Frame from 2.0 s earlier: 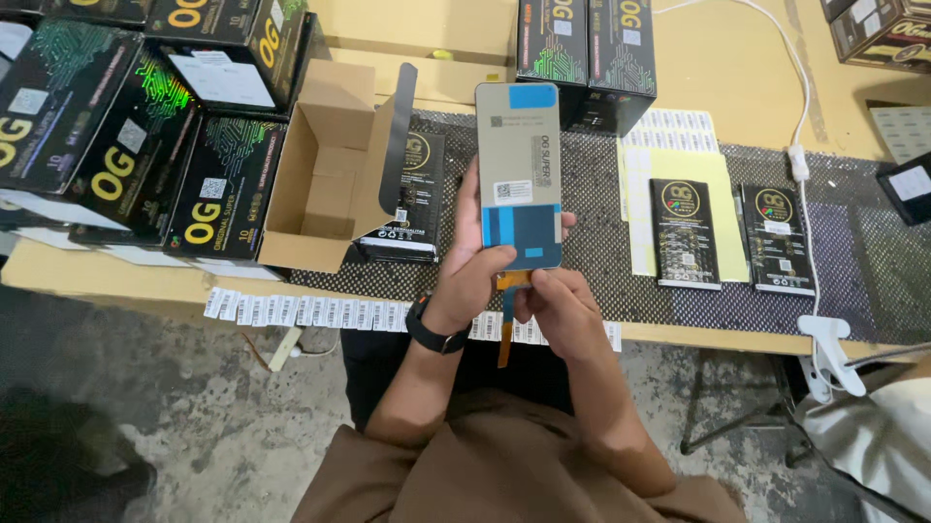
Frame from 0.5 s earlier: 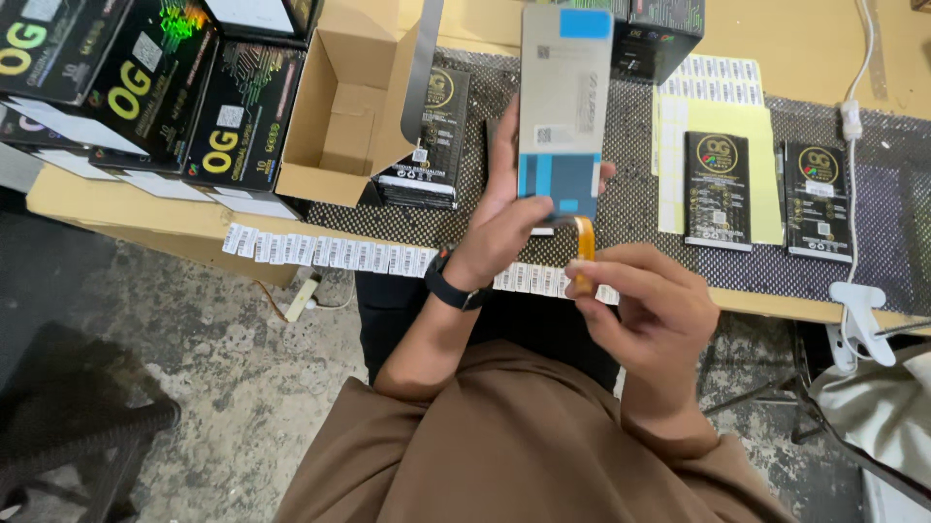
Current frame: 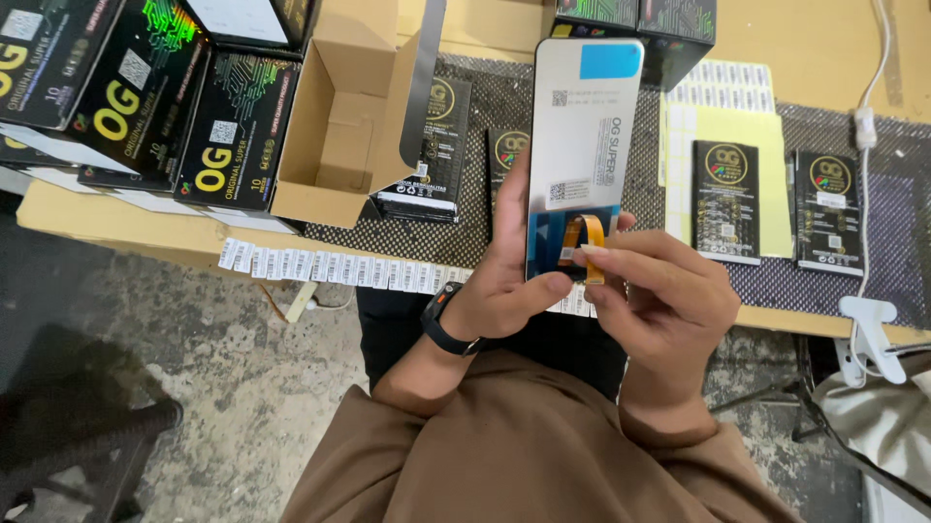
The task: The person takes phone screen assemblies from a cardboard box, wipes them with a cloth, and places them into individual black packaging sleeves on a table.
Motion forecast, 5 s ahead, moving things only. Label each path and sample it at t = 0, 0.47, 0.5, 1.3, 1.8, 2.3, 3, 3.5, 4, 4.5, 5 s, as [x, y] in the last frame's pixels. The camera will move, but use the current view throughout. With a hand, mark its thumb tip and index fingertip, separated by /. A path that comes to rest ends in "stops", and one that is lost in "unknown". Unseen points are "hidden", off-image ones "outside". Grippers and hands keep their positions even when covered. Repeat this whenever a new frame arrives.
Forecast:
phone screen assembly with orange flex cable: [582, 157] [583, 155] [583, 155] [561, 142] [575, 148] [583, 137] [647, 247] [662, 279] [647, 234] [617, 192] [657, 194]
left hand: [566, 274]/[536, 148] [569, 264]/[538, 148] [569, 263]/[539, 148] [567, 252]/[512, 133] [584, 252]/[542, 144] [588, 257]/[572, 150] [586, 324]/[634, 240] [598, 330]/[648, 238] [583, 299]/[610, 200] [583, 259]/[593, 157] [621, 281]/[657, 249]
right hand: [590, 277]/[596, 255] [588, 251]/[582, 243] [587, 251]/[582, 242] [585, 281]/[627, 208] [555, 254]/[662, 185] [606, 264]/[630, 258] [709, 246]/[691, 225] [776, 268]/[683, 180] [756, 198]/[752, 145] [642, 190]/[702, 131] [674, 180]/[664, 129]

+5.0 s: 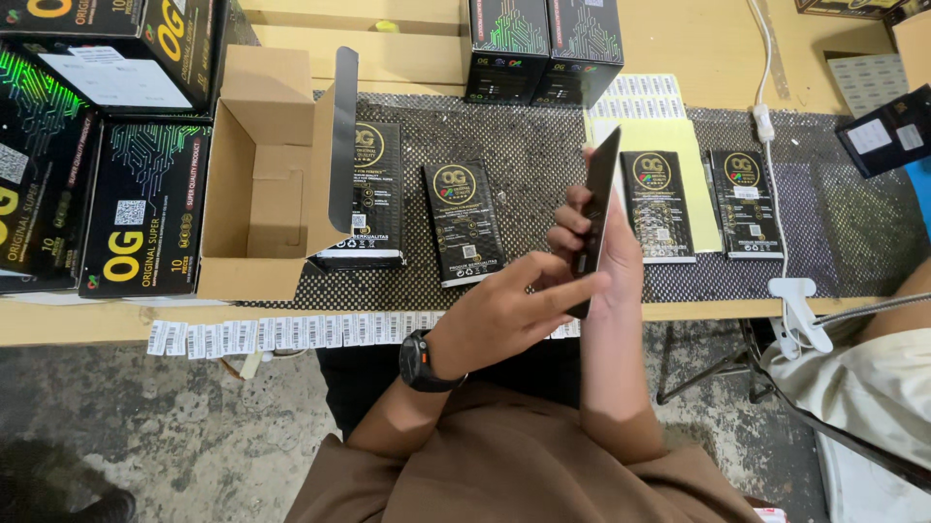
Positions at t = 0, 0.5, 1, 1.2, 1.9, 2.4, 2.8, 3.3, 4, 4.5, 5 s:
phone screen assembly with orange flex cable: [594, 221] [568, 265] [545, 314] [548, 316] [611, 245] [600, 253] [527, 217] [528, 219] [516, 197] [552, 264] [553, 291]
clear protective film with gold logo: hidden hidden hidden hidden hidden hidden [527, 217] [531, 218] [526, 322] [559, 363] [544, 389]
left hand: [573, 312]/[601, 281] [594, 360]/[603, 365] [565, 289]/[569, 276] [567, 265]/[571, 250] [544, 340]/[575, 311] [526, 297]/[537, 307] [468, 283]/[468, 269] [488, 303]/[483, 282] [483, 293]/[470, 294] [467, 329]/[472, 306] [457, 343]/[447, 293]
right hand: [606, 204]/[590, 153] [576, 230]/[538, 177] [550, 318]/[520, 230] [547, 321]/[518, 219] [620, 235]/[615, 185] [643, 234]/[619, 170] [636, 212]/[632, 195] [610, 177]/[620, 174] [599, 364]/[600, 359] [662, 352]/[660, 351] [640, 393]/[633, 381]

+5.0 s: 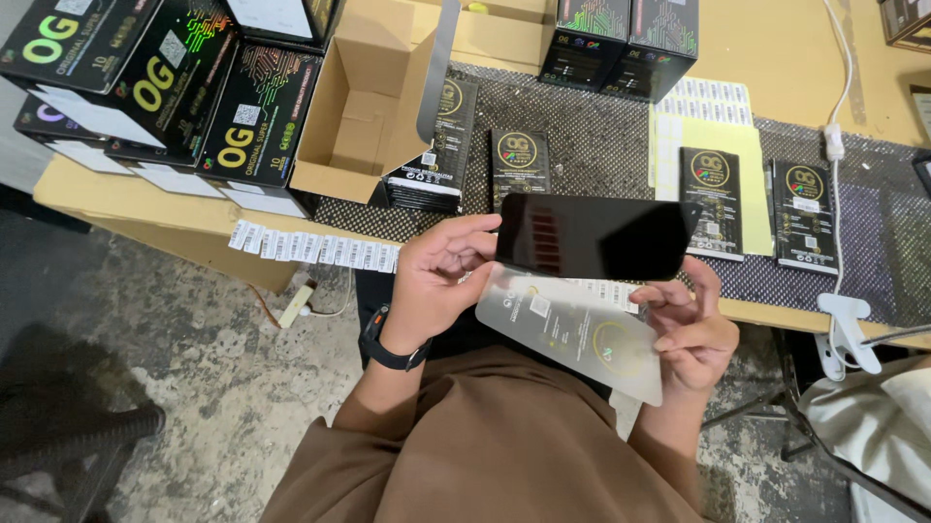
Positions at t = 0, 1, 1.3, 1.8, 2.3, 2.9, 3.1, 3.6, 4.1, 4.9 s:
phone screen assembly with orange flex cable: [594, 237] [601, 239] [604, 243] [599, 243] [596, 238] [599, 245] [598, 240] [606, 240] [598, 246] [599, 279]
clear protective film with gold logo: [570, 328] [566, 324] [563, 328] [559, 331] [564, 325] [567, 330] [566, 321] [596, 255] [598, 246] [599, 279]
left hand: [497, 267]/[497, 216] [492, 256]/[487, 206] [498, 263]/[490, 207] [494, 267]/[483, 200] [498, 263]/[492, 201] [496, 265]/[492, 207] [494, 257]/[488, 201] [510, 251]/[512, 202] [506, 255]/[510, 209] [509, 273]/[532, 223]
right hand: [663, 354]/[658, 344] [657, 360]/[660, 350] [658, 367]/[660, 357] [655, 366]/[657, 358] [657, 356]/[658, 345] [662, 363]/[665, 352] [661, 352]/[665, 343] [695, 296]/[687, 290] [681, 292]/[713, 262] [681, 329]/[682, 321]

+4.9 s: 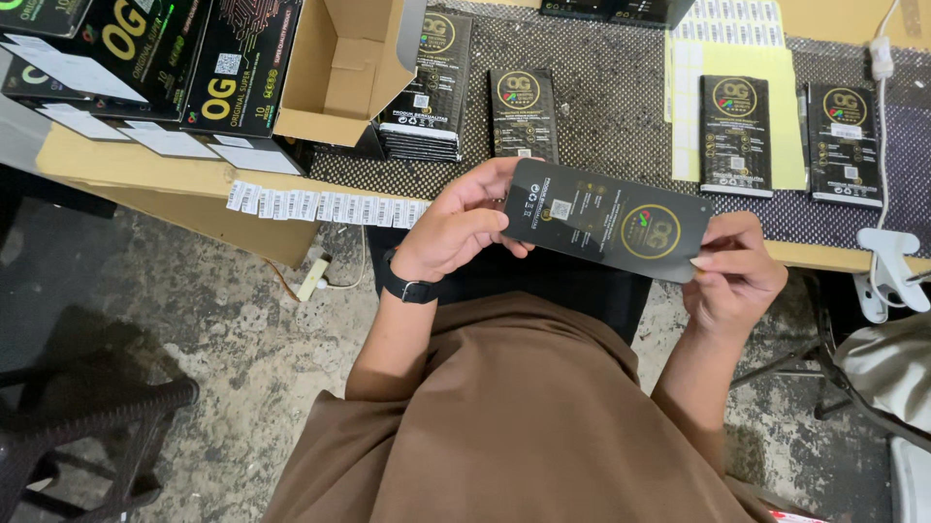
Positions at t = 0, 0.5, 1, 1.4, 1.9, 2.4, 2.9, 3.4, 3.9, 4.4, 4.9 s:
phone screen assembly with orange flex cable: [607, 221] [596, 216] [601, 217] [591, 225] [593, 253] [573, 142] [606, 141] [624, 156] [585, 121] [590, 127] [583, 131]
clear protective film with gold logo: [607, 221] [596, 210] [601, 205] [596, 206] [609, 238] [573, 142] [606, 141] [624, 156] [585, 121] [590, 127] [583, 131]
left hand: [509, 221]/[532, 165] [515, 189]/[520, 168] [516, 189]/[520, 172] [505, 193]/[511, 182] [527, 219]/[529, 212] [509, 179]/[499, 161] [566, 214]/[548, 196] [571, 224]/[554, 204] [554, 203]/[534, 190] [557, 210]/[542, 197] [548, 193]/[539, 191]
right hand: [698, 270]/[700, 261] [696, 240]/[696, 236] [707, 223]/[703, 224] [703, 217]/[702, 219] [723, 248]/[724, 247] [773, 248]/[773, 250] [564, 274]/[560, 196] [748, 126]/[713, 107] [580, 189]/[582, 158] [568, 206]/[586, 163] [573, 203]/[584, 164]

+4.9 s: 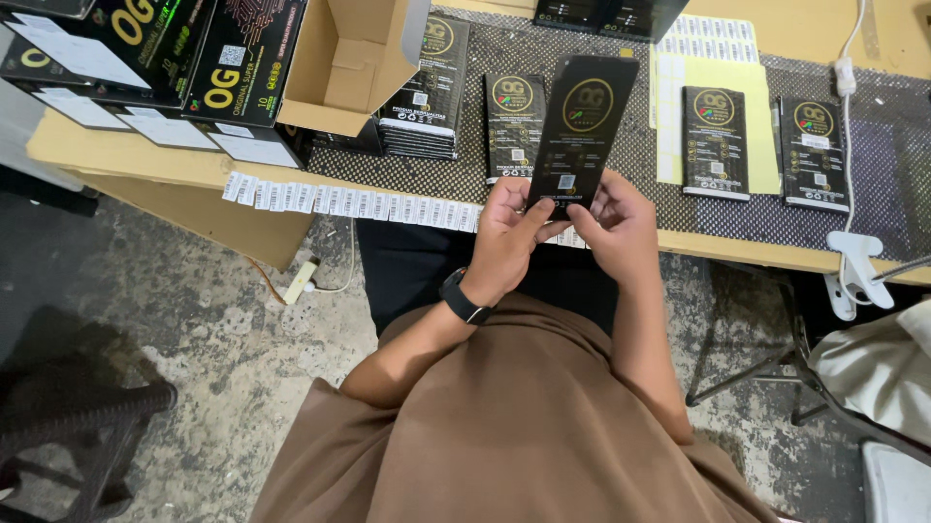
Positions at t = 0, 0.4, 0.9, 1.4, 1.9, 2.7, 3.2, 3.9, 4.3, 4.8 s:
phone screen assembly with orange flex cable: [582, 138] [566, 139] [564, 137] [553, 138] [553, 137] [585, 138] [529, 145] [540, 166] [548, 173] [591, 199]
clear protective film with gold logo: [582, 138] [566, 139] [564, 137] [553, 138] [553, 137] [585, 138] hidden hidden hidden hidden
left hand: [548, 197]/[539, 194] [533, 198]/[524, 198] [533, 197]/[524, 200] [531, 198]/[521, 200] [531, 197]/[520, 198] [547, 206]/[533, 201] [529, 196]/[545, 161] [523, 264]/[562, 188] [535, 261]/[574, 202] [560, 278]/[601, 219]
right hand: [571, 207]/[582, 171] [538, 218]/[566, 170] [535, 213]/[562, 161] [536, 214]/[559, 163] [533, 213]/[560, 162] [573, 208]/[571, 192] [517, 245]/[540, 185] [668, 283]/[648, 256] [658, 285]/[638, 256] [625, 257]/[639, 239]

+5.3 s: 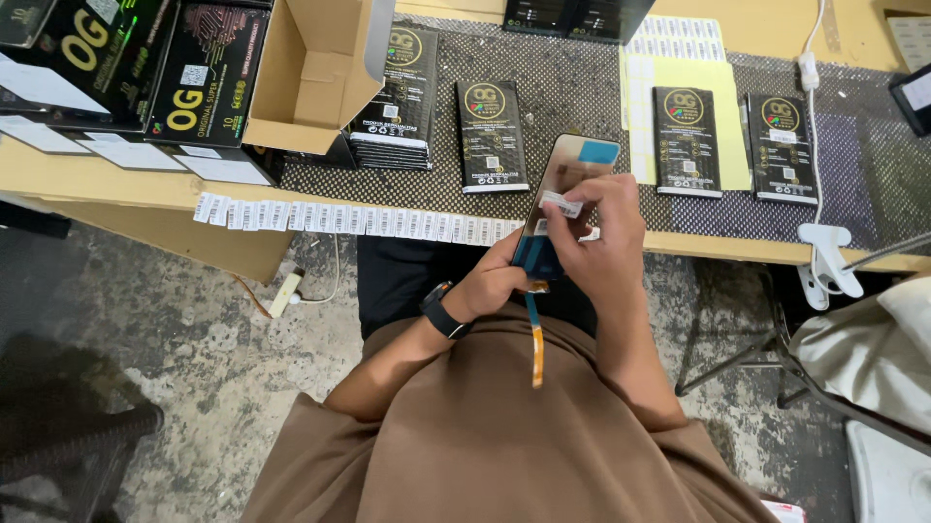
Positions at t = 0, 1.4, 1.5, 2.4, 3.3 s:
phone screen assembly with orange flex cable: [564, 203] [528, 181] [552, 191] [657, 195] [732, 205]
clear protective film with gold logo: hidden hidden hidden [657, 195] [732, 205]
black packaging sleeve with gold logo: [492, 135] [492, 135] [492, 135] [518, 135] [552, 194]
left hand: [524, 281]/[548, 239] [517, 246]/[528, 187] [537, 253]/[540, 190] [539, 200]/[507, 192] [531, 252]/[563, 156]
right hand: [553, 200]/[574, 198] [552, 247]/[556, 201] [561, 242]/[560, 206] [639, 223]/[661, 199] [703, 228]/[748, 194]

